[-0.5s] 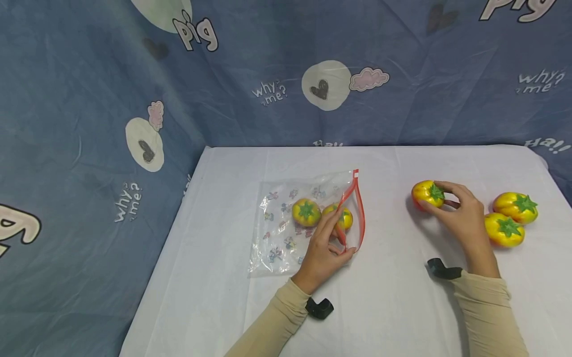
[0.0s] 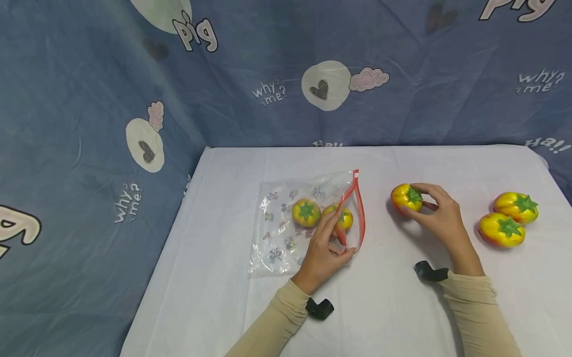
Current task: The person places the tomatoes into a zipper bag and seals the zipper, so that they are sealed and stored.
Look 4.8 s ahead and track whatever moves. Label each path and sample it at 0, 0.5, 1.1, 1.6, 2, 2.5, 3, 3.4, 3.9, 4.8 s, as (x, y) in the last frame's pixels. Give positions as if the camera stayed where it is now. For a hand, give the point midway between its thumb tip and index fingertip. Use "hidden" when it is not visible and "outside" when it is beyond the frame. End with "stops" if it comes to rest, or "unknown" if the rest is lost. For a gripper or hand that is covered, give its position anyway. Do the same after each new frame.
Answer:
yellow-red tomato: (407, 198) (388, 200) (373, 202) (364, 201) (356, 199) (351, 199) (347, 198) (343, 197) (336, 196) (335, 202)
yellow-red tomato: (307, 212) (307, 212) (307, 212) (307, 212) (303, 215) (300, 215) (297, 215) (295, 216) (292, 217) (288, 217)
yellow-red tomato: (338, 218) (338, 218) (338, 218) (338, 218) (334, 219) (331, 219) (327, 219) (324, 219) (319, 221) (315, 223)
right hand: (397, 196) (382, 201) (366, 203) (356, 201) (348, 201) (348, 198) (346, 199) (344, 200) stops

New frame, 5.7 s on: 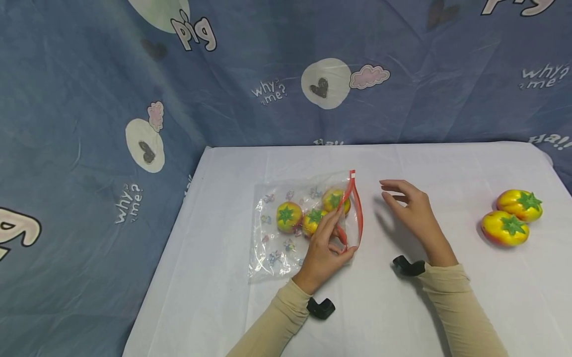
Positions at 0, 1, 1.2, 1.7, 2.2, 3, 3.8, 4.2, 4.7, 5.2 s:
yellow-red tomato: (505, 228) (505, 228) (505, 228) (505, 228) (507, 225) (496, 225) (488, 220) (477, 215) (461, 213) (444, 210)
right hand: (372, 188) (428, 177) (439, 179) (474, 202) (490, 217) (482, 214) (481, 213) (470, 210) (452, 209) (438, 208)

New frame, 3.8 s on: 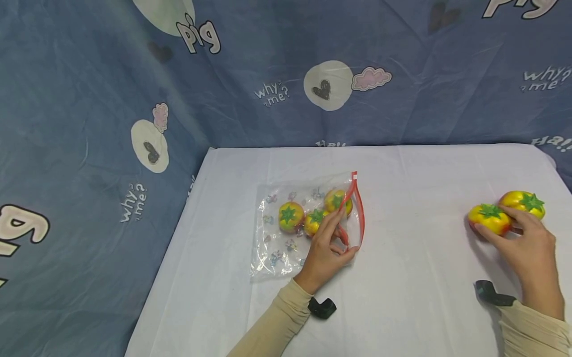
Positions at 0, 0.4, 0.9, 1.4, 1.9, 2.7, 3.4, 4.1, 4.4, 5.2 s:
yellow-red tomato: (489, 220) (478, 215) (462, 213) (445, 210) (415, 208) (386, 211) (366, 216) (356, 219) (353, 223) (349, 222)
right hand: (482, 214) (472, 212) (454, 211) (440, 209) (408, 209) (379, 214) (360, 218) (349, 220) stops

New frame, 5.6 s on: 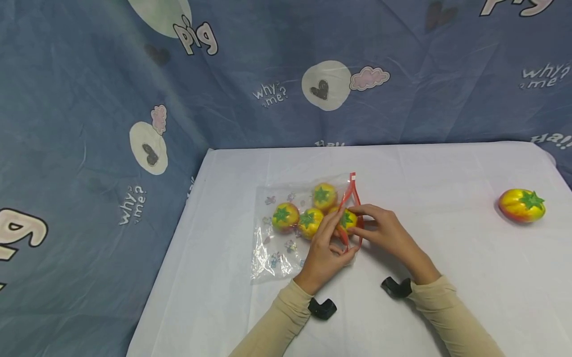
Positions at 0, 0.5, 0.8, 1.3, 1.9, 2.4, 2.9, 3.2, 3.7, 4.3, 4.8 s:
right hand: (341, 222) (344, 221) (343, 222) (346, 222) (343, 221) (342, 220) (344, 220) (351, 214) (381, 195) (446, 176) (491, 181)

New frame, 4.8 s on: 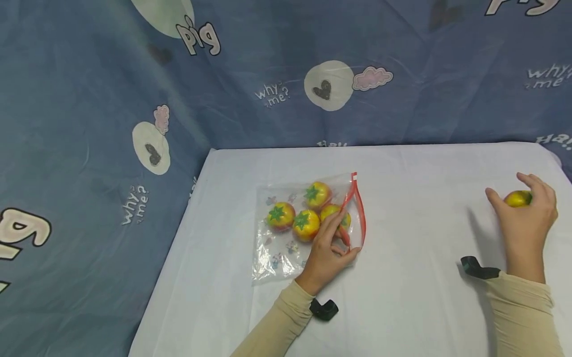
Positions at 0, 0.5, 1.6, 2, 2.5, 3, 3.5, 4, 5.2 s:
yellow-red tomato: (521, 200) (526, 205) (494, 199) (482, 197) (459, 196) (438, 196) (415, 197) (394, 203) (367, 212)
right hand: (496, 182) (521, 196) (487, 194) (472, 190) (448, 190) (427, 192) (404, 196) (382, 202) (355, 212)

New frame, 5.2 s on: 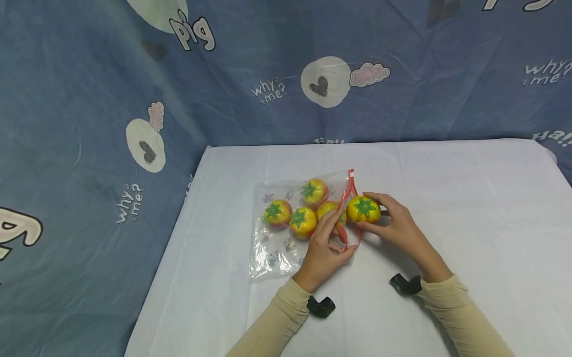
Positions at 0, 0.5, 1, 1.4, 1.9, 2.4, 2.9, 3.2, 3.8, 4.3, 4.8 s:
yellow-red tomato: (315, 192) (312, 191) (310, 192) (309, 193) (309, 193) (307, 193) (307, 194) (304, 195) stops
yellow-red tomato: (331, 215) (325, 215) (320, 217) (318, 216) (318, 216) (315, 216) (311, 218) (309, 219) (303, 221) stops
yellow-red tomato: (363, 210) (359, 212) (354, 213) (352, 213) (353, 210) (346, 207) (342, 210) (337, 210) (330, 211) (325, 211) (325, 211)
yellow-red tomato: (277, 213) (274, 213) (270, 212) stops
yellow-red tomato: (302, 222) (298, 223) (293, 225) (292, 227) (291, 226) (290, 228) (286, 229) (284, 231) (276, 235) stops
right hand: (352, 209) (347, 211) (341, 212) (339, 210) (349, 210) (345, 209) (344, 212) (343, 212) (340, 217) stops

